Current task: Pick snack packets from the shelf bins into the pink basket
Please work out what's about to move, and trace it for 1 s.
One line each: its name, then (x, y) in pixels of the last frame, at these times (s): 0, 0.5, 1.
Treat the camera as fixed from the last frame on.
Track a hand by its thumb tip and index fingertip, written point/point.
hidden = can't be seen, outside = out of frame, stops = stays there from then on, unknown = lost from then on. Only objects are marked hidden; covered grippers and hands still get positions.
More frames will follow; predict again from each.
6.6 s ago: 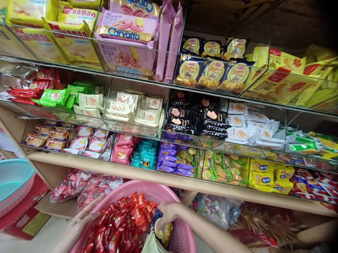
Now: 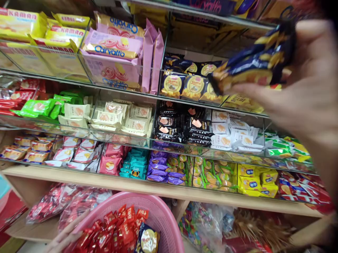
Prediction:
pink plastic basket: (127, 229) (125, 236) (124, 232)
bunch of navy butter cookie packets: (252, 62) (152, 236) (152, 244)
right hand: (202, 143)/(195, 127) (160, 244)/(149, 225) (156, 250)/(146, 243)

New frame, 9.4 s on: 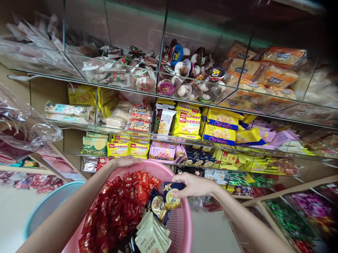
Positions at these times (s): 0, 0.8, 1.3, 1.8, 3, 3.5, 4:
pink plastic basket: (132, 211) (129, 213) (130, 211) hidden (126, 209) (152, 221) (158, 218)
navy butter cookie packet: (172, 196) (160, 210) (159, 207) (148, 210) (150, 223) (184, 224) (190, 220)
right hand: (175, 197)/(173, 192) (158, 209)/(153, 192) (153, 192)/(155, 191) (143, 190)/(142, 190) (148, 201)/(148, 200) (175, 200)/(169, 198) (181, 199)/(177, 195)

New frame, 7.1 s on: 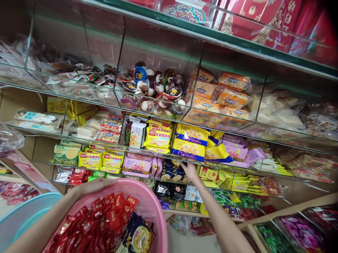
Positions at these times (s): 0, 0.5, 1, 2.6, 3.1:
pink plastic basket: (108, 221) (107, 226) (105, 231) hidden (96, 244)
navy and gold cookie packets: (182, 171) (183, 172) (184, 173) (145, 244) (138, 242)

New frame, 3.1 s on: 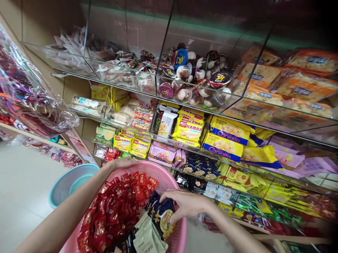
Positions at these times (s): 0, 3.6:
pink plastic basket: (129, 209) (15, 212)
navy and gold cookie packets: (166, 219) (65, 212)
left hand: (142, 162)/(139, 170) (29, 164)/(32, 174)
right hand: (171, 227)/(159, 204) (78, 202)/(92, 197)

